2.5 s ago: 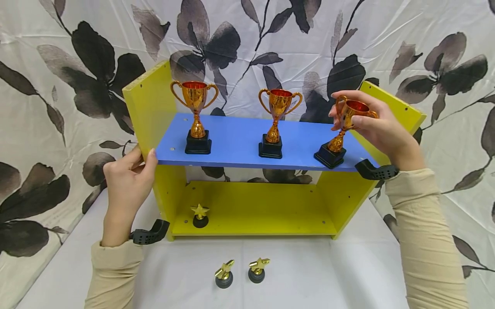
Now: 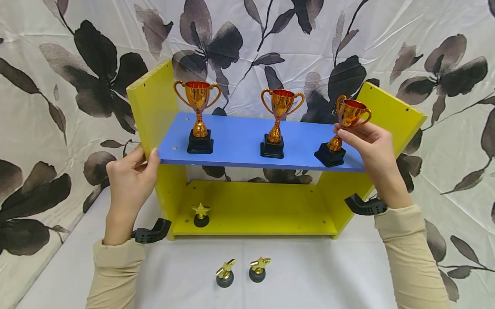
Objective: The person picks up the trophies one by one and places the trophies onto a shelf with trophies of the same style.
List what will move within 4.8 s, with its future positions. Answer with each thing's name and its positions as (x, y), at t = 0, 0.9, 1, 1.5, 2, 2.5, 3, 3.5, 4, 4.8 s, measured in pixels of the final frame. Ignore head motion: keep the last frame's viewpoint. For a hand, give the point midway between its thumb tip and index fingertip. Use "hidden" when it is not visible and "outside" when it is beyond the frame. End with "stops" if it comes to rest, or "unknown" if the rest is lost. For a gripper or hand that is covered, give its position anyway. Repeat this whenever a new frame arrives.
copper cup trophy with black base: (345, 125) (350, 125) (351, 125) (351, 125) (351, 125) (355, 125) stops
right hand: (331, 126) (336, 128) (336, 127) (350, 112) (350, 104) (354, 104) (356, 105) (360, 103) (379, 89) (351, 131)

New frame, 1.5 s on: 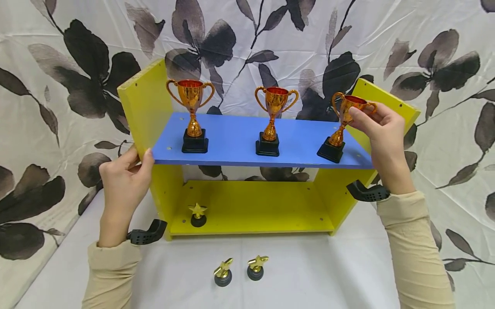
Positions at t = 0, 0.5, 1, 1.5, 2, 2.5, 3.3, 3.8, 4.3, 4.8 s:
right hand: (344, 109) (344, 101) (348, 101) (350, 102) (354, 99) (372, 86) (344, 128) (307, 173) (280, 197) (265, 218)

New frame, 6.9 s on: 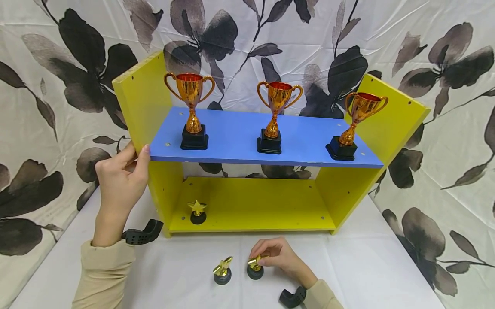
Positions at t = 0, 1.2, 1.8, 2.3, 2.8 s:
small gold star trophy: (255, 267) (254, 262) (254, 250) (255, 235) (256, 219)
right hand: (248, 258) (247, 250) (247, 238) (247, 222) (250, 207)

